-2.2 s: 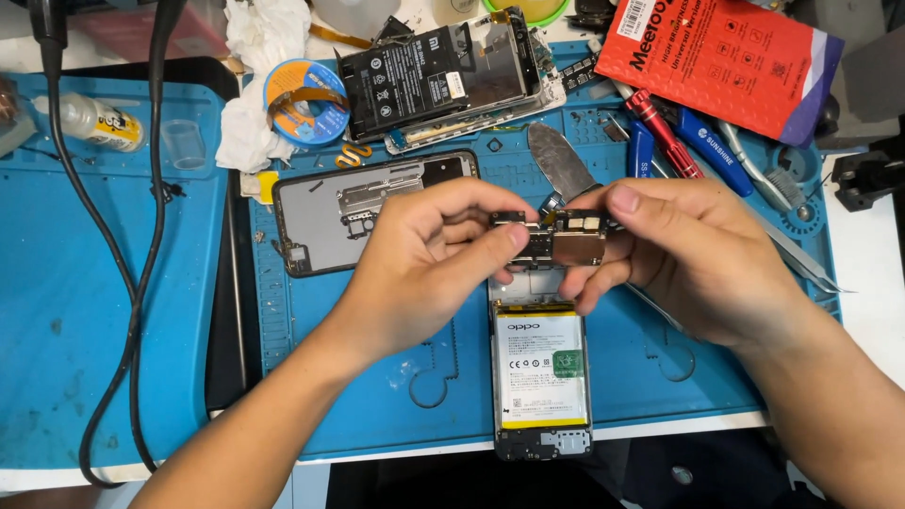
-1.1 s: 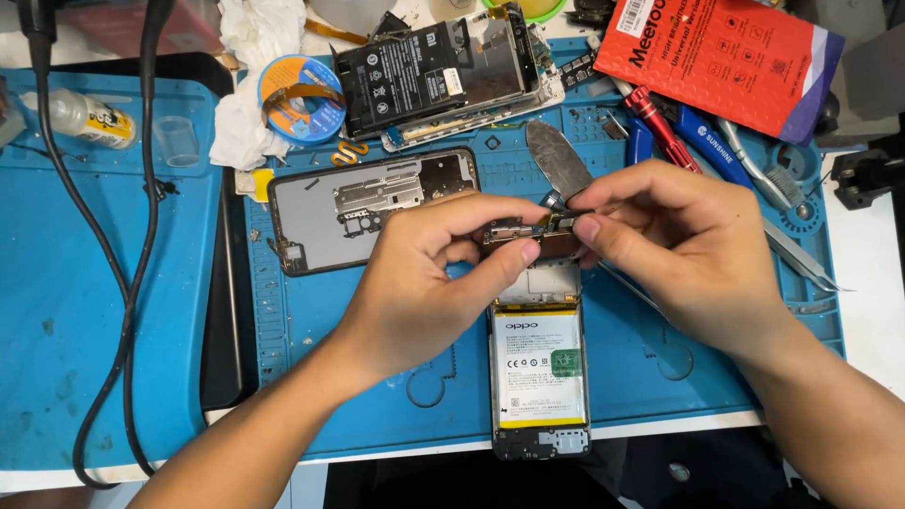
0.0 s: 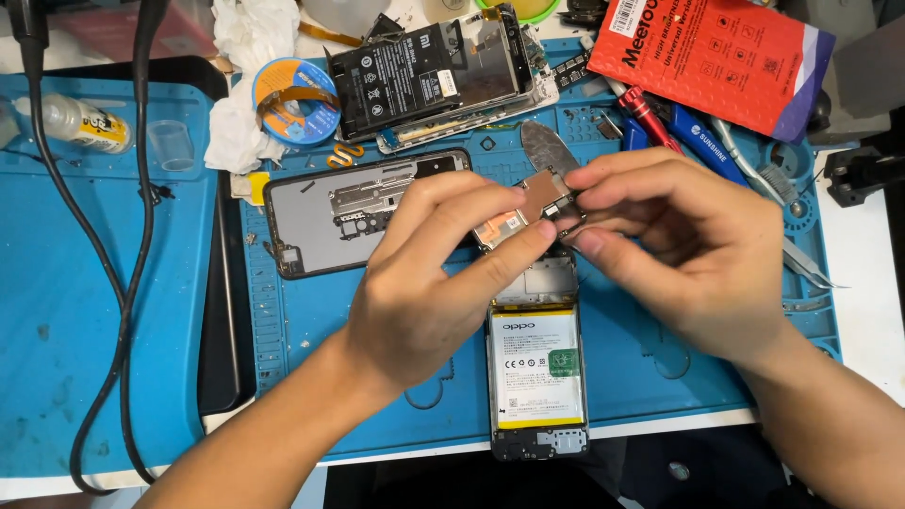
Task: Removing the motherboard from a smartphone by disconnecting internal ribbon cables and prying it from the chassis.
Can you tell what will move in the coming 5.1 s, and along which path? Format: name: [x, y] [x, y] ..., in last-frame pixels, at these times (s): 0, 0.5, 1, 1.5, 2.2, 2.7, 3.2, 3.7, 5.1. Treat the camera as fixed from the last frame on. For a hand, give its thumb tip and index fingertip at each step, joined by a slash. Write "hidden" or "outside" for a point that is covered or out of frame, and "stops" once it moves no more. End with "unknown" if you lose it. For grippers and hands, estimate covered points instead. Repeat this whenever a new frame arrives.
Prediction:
phone motherboard with copper shields: [523, 215] [542, 226] [549, 249] [550, 265] [536, 288] [543, 273] [560, 273] [563, 286] [536, 243]
left hand: [527, 230]/[548, 221] [473, 243]/[559, 251] [544, 264]/[548, 242] [556, 282]/[552, 257] [544, 277]/[556, 255] [548, 277]/[553, 255] [574, 306]/[566, 263] [564, 307]/[569, 267] [528, 250]/[521, 221]
right hand: [582, 240]/[587, 204] [599, 223]/[592, 194] [584, 242]/[571, 219] [573, 249]/[566, 231] [577, 250]/[559, 251] [568, 263]/[559, 239] [574, 268]/[555, 244] [576, 271]/[539, 271] [578, 238]/[563, 204]

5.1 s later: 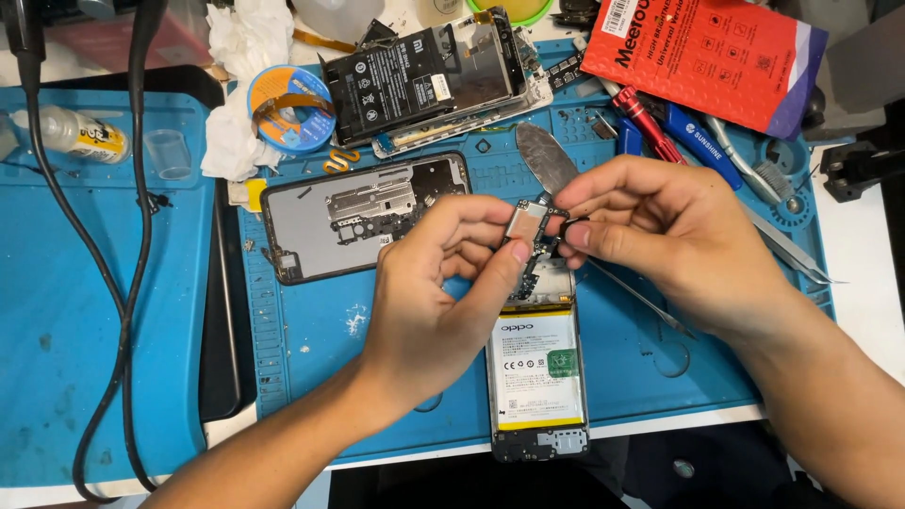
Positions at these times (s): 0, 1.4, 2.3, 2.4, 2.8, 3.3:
phone motherboard with copper shields: [532, 243] [561, 393] [536, 245] [539, 243] [536, 239] [535, 234]
small black camera module: hidden [374, 291] [375, 290] [381, 291] [396, 287] [368, 234]
left hand: [523, 250]/[516, 222] [560, 394]/[593, 401] [368, 317]/[331, 294] [362, 300]/[337, 296] [398, 303]/[355, 295] [375, 247]/[329, 243]
right hand: [574, 237]/[558, 203] [569, 236]/[545, 204] [566, 246]/[556, 233] [568, 244]/[560, 230] [568, 239]/[554, 225] [565, 238]/[550, 218]

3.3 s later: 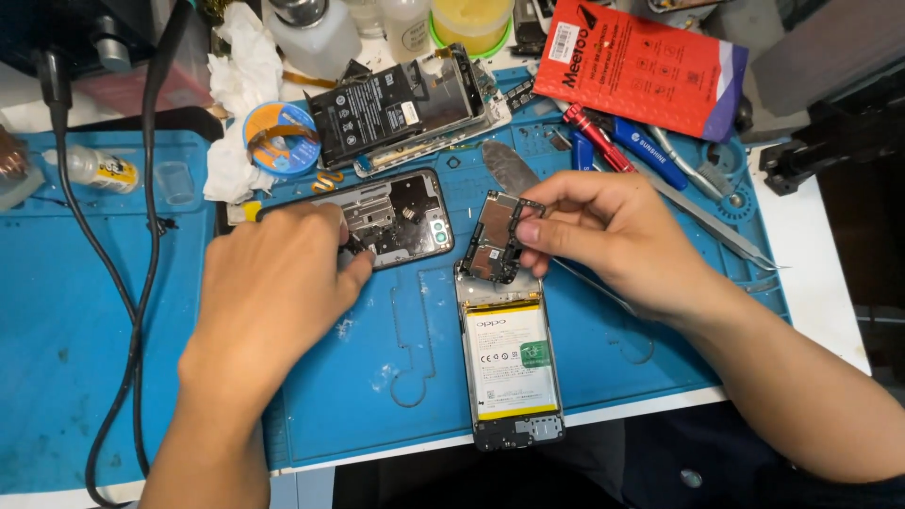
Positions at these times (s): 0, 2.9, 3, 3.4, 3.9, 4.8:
phone motherboard with copper shields: [499, 236] [471, 245] [478, 243] [484, 238] [494, 234] [499, 263]
left hand: [361, 258]/[320, 257] [495, 292]/[507, 229] [494, 300]/[506, 227] [484, 278]/[507, 212] [482, 264]/[505, 211] [507, 273]/[496, 269]

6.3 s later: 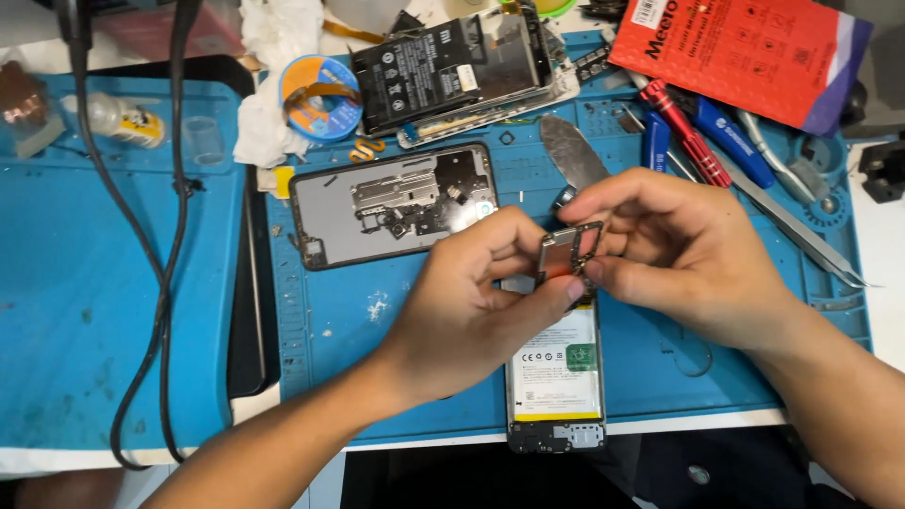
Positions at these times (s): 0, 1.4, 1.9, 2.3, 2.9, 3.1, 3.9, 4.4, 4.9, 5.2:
left hand: [576, 284]/[542, 283] [574, 299]/[588, 249] [569, 293]/[586, 241] [560, 278]/[577, 235] [566, 284]/[581, 244] [564, 282]/[581, 242] [566, 283]/[584, 231] [562, 283]/[581, 239] [561, 274]/[577, 224] [557, 269]/[575, 219]
right hand: [587, 271]/[567, 218] [590, 246]/[577, 194] [595, 241]/[573, 188] [593, 252]/[573, 197] [590, 249]/[572, 204] [591, 248]/[573, 203] [589, 248]/[573, 203] [591, 248]/[570, 202] [604, 242]/[575, 197] [598, 234]/[573, 197]

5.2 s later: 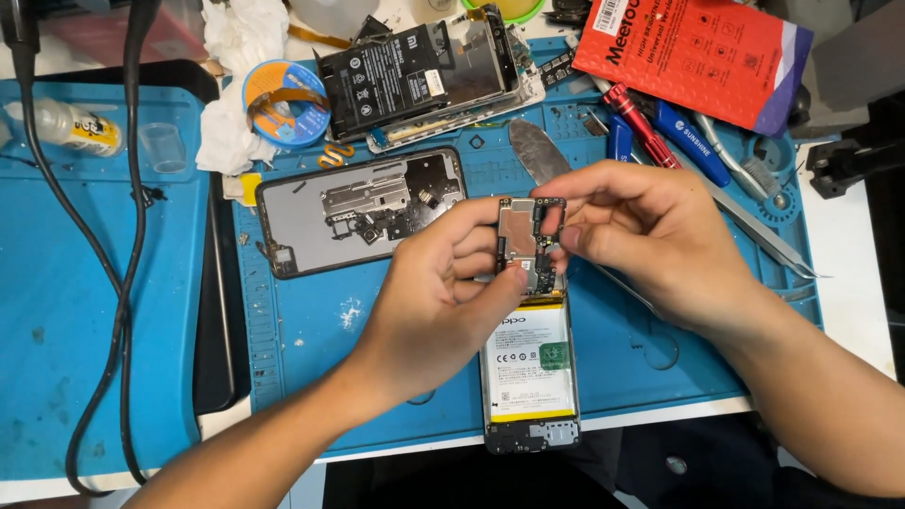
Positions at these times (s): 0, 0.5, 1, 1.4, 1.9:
phone motherboard with copper shields: [529, 243] [530, 246] [521, 246] [494, 242] [475, 234]
gray precision screwdriver: hidden hidden hidden [574, 228] [599, 206]
left hand: [527, 270]/[543, 220] [527, 272]/[544, 229] [519, 262]/[529, 240] [504, 255]/[505, 237] [501, 238]/[491, 236]
right hand: [566, 234]/[542, 198] [565, 236]/[540, 202] [570, 231]/[545, 189] [568, 239]/[572, 214] [605, 168]/[602, 164]

